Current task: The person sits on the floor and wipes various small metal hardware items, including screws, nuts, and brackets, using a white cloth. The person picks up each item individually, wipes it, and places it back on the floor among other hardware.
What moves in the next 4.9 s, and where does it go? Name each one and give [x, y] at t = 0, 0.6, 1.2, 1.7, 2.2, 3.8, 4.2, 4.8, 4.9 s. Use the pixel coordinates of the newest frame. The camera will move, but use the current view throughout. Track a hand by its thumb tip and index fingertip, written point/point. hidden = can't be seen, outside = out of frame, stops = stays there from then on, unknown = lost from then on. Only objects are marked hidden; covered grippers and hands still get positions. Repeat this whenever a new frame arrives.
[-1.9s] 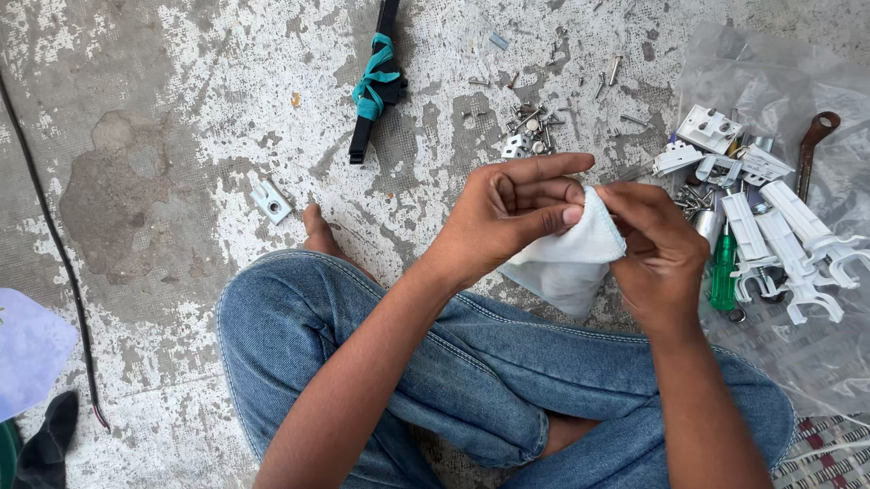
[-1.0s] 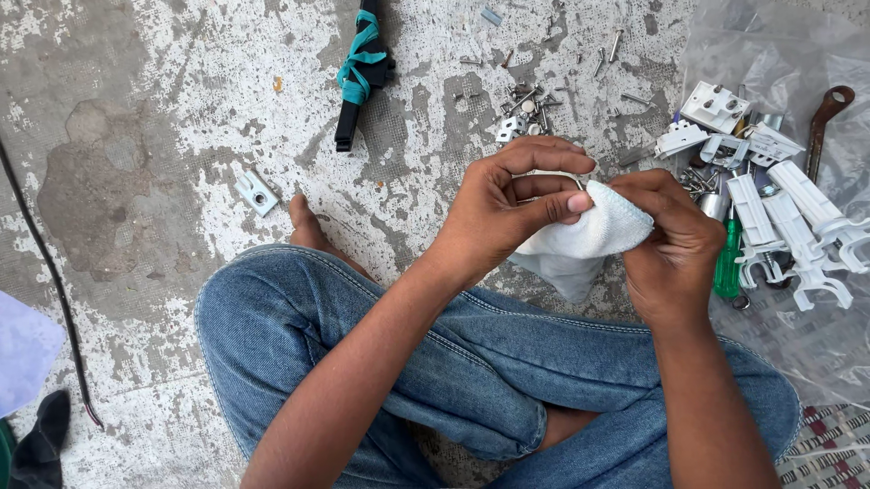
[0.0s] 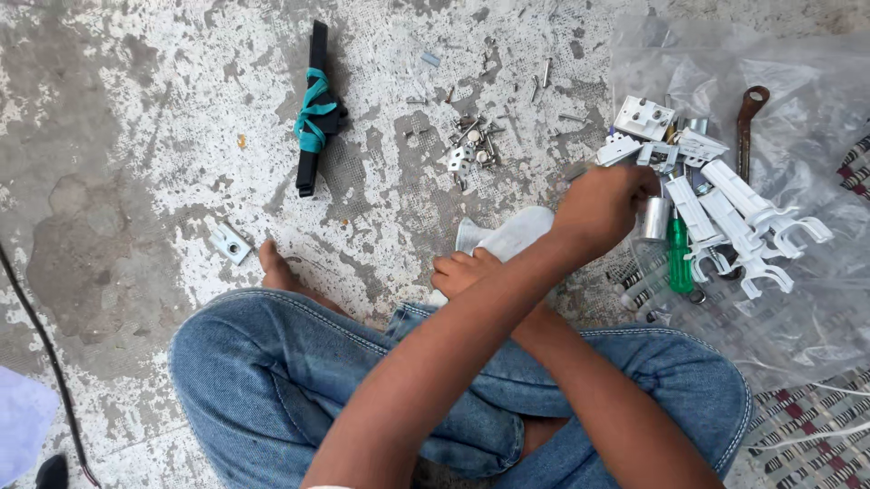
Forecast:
white cloth: [506, 240] [496, 227] [510, 253] [508, 255] [507, 250] [740, 210] [596, 258] [506, 209] [529, 207]
small metal screw: [655, 189] [663, 159] hidden hidden hidden hidden hidden hidden hidden
small metal screw: hidden hidden hidden hidden hidden hidden [451, 109] [505, 184] [516, 190]
left hand: [641, 197]/[657, 186] [650, 168]/[668, 157] [428, 196]/[439, 174] [438, 184]/[449, 170] [435, 182]/[434, 145] unknown
right hand: [443, 305]/[440, 286] [431, 301]/[431, 282] [451, 293]/[430, 286] [454, 298]/[434, 289] [456, 296]/[439, 288] [863, 125]/[840, 111] [701, 191]/[676, 179] [519, 217]/[512, 170] [518, 215]/[504, 169]

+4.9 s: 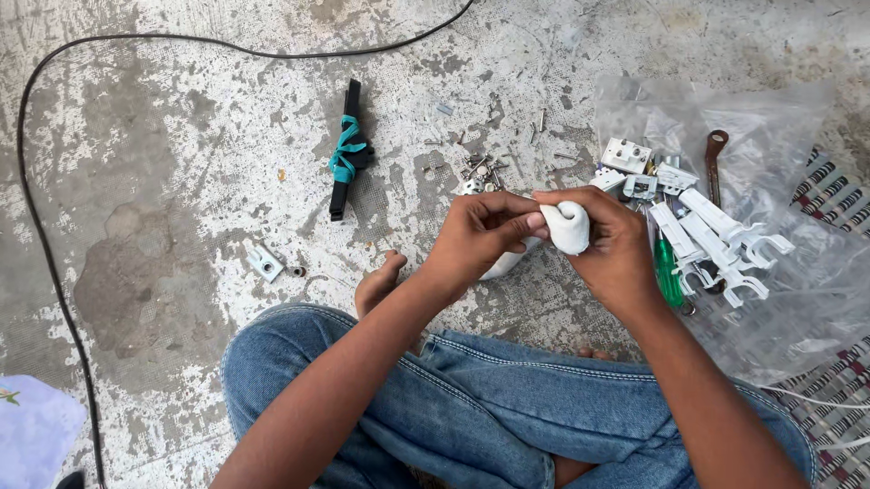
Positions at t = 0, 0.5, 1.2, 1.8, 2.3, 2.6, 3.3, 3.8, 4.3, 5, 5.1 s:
white cloth: [557, 231] [555, 233] [541, 236] [537, 225] [524, 228] [520, 243] [503, 253] [526, 262] [500, 263] [500, 260] [488, 263]
small metal screw: [546, 217] [547, 209] [538, 221] [530, 214] [524, 207] [520, 233] [646, 230] hidden hidden hidden hidden
small metal screw: hidden hidden hidden hidden hidden hidden hidden hidden [469, 206] [492, 206] [500, 200]
left hand: [535, 221]/[543, 213] [539, 216]/[546, 208] [541, 226]/[550, 222] [529, 212]/[535, 202] [526, 214]/[527, 195] [532, 230]/[535, 195] [641, 236]/[652, 231] [590, 203]/[601, 197] [469, 221]/[469, 202] [490, 211]/[486, 204] [503, 203]/[494, 198]
right hand: [549, 237]/[538, 198] [587, 214]/[596, 196] [568, 238]/[558, 213] [562, 216]/[562, 201] [550, 231]/[545, 201] [550, 236]/[544, 217] [477, 298]/[476, 276] [482, 291]/[479, 282] [479, 308]/[469, 297] [467, 292]/[456, 277] [465, 284]/[452, 269]

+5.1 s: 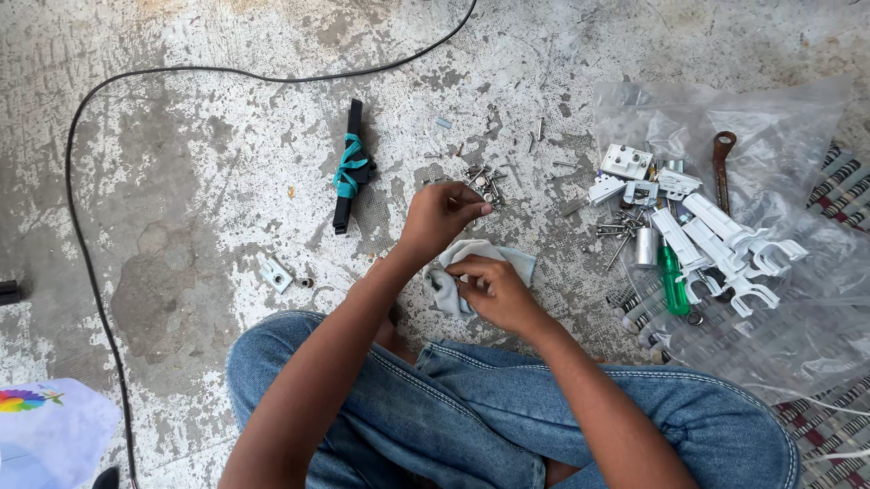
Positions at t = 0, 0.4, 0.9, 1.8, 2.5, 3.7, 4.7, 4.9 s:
white cloth: [481, 268] [483, 275] [479, 277] [516, 293] [497, 258] [507, 281] [525, 286] [522, 285]
small metal screw: [488, 205] [487, 250] [503, 270] [515, 256] [502, 242] [637, 224] hidden hidden
left hand: [490, 209]/[482, 204] [482, 258]/[475, 242] [496, 268]/[486, 269] [492, 268]/[502, 251] [493, 244]/[499, 241] [632, 229]/[636, 218] [460, 210]/[479, 195] [464, 234]/[483, 214]
right hand: [459, 289]/[446, 275] [515, 260]/[504, 237] [502, 272]/[508, 255] [535, 254]/[515, 251] [512, 256]/[511, 229] [467, 328]/[471, 314] [479, 327]/[475, 318] [477, 329]/[476, 320]

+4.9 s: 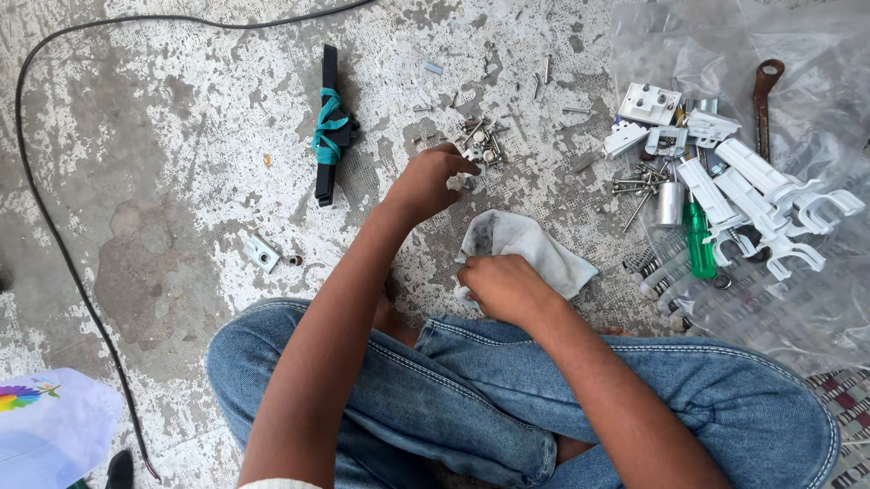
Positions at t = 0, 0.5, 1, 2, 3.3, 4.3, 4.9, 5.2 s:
white cloth: [523, 247] [525, 243] [501, 226] [501, 248] [558, 236] [533, 242] [546, 244] [544, 236]
thin metal screw: hidden [486, 189] [495, 197] [534, 231] [591, 295] [543, 253] [557, 227] [549, 224]
left hand: [458, 193]/[478, 170] [483, 192]/[491, 184] [495, 206]/[496, 198] [501, 226]/[501, 213] [587, 305]/[591, 299] [550, 252]/[563, 234] [542, 243]/[545, 210] [533, 237]/[523, 202]
right hand: [476, 296]/[474, 287] [474, 282]/[470, 269] [509, 218]/[508, 176] [561, 224]/[531, 199] [604, 197]/[622, 203] [556, 258]/[549, 223] [585, 214]/[591, 227] [577, 235]/[566, 212]

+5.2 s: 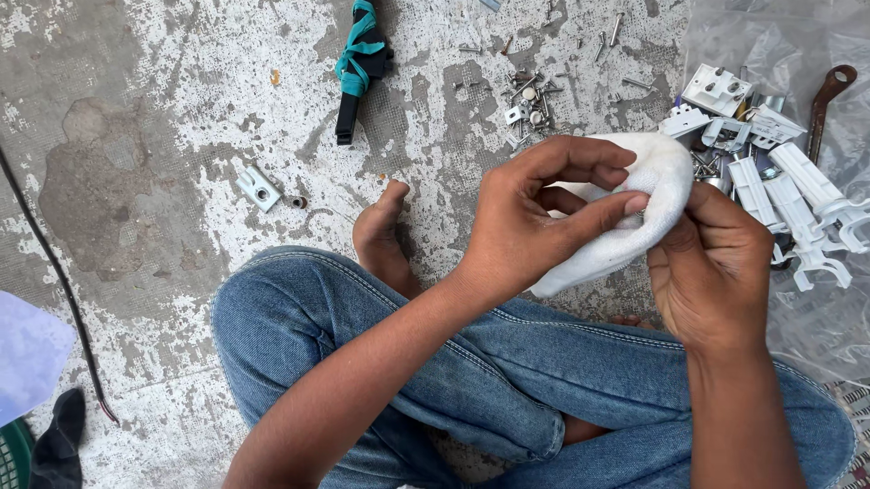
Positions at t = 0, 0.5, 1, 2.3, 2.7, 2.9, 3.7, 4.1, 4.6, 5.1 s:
white cloth: [632, 211] [637, 241] [616, 229] [499, 204] [501, 199] [493, 194] [535, 200] [537, 214] [565, 197] [546, 220]
thin metal screw: [642, 198] [656, 201] [627, 199] [724, 164] [733, 151] hidden hidden hidden hidden hidden
long silver screw: [616, 29] [616, 29] [616, 29] [616, 29] [616, 29] [616, 29] [642, 54] [666, 77] [596, 136] [541, 183]
left hand: [631, 210]/[624, 168] [632, 225]/[654, 186] [612, 217]/[617, 185] [711, 171]/[713, 172] [726, 139]/[724, 132] [667, 47]/[664, 45] [614, 16]/[617, 7] [655, 68]/[665, 18] [541, 201]/[546, 189] [540, 184]/[542, 172]
right hand: [667, 215]/[651, 188] [677, 198]/[657, 186] [645, 194]/[626, 187] [495, 238]/[489, 220] [496, 237]/[489, 222] [494, 235]/[494, 221] [492, 234]/[499, 231] [557, 179]/[548, 168] [571, 222]/[565, 192] [564, 197]/[556, 177]

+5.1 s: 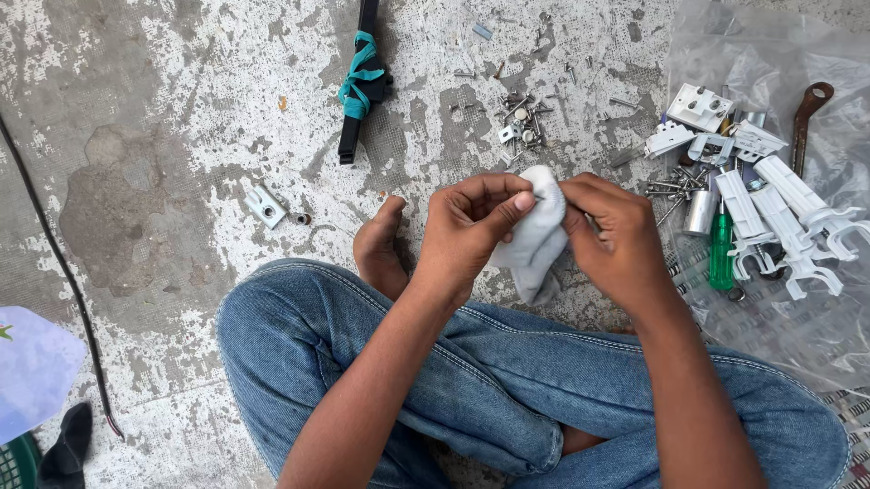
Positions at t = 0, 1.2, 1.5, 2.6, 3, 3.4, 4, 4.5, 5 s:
white cloth: [537, 234] [585, 231] [533, 219] [565, 193] [555, 191] [539, 202] [530, 215] [534, 211] [509, 250]
long silver screw: [530, 198] hidden hidden [489, 190] [531, 183] [535, 189] [532, 182] [539, 181] [537, 145]
left hand: [531, 200]/[533, 189] [546, 195]/[537, 188] [524, 185]/[524, 174] [473, 162]/[489, 159] [533, 193]/[545, 152] [539, 195]/[528, 140] [532, 186]/[530, 143] [535, 192]/[533, 157] [553, 148]/[554, 132]
right hand: [553, 212]/[545, 194] [670, 171]/[625, 176] [588, 214]/[560, 179] [606, 176]/[594, 157] [608, 172]/[576, 155] [565, 195]/[544, 164] [547, 193]/[544, 175] [553, 191]/[556, 171] [521, 219]/[527, 208]

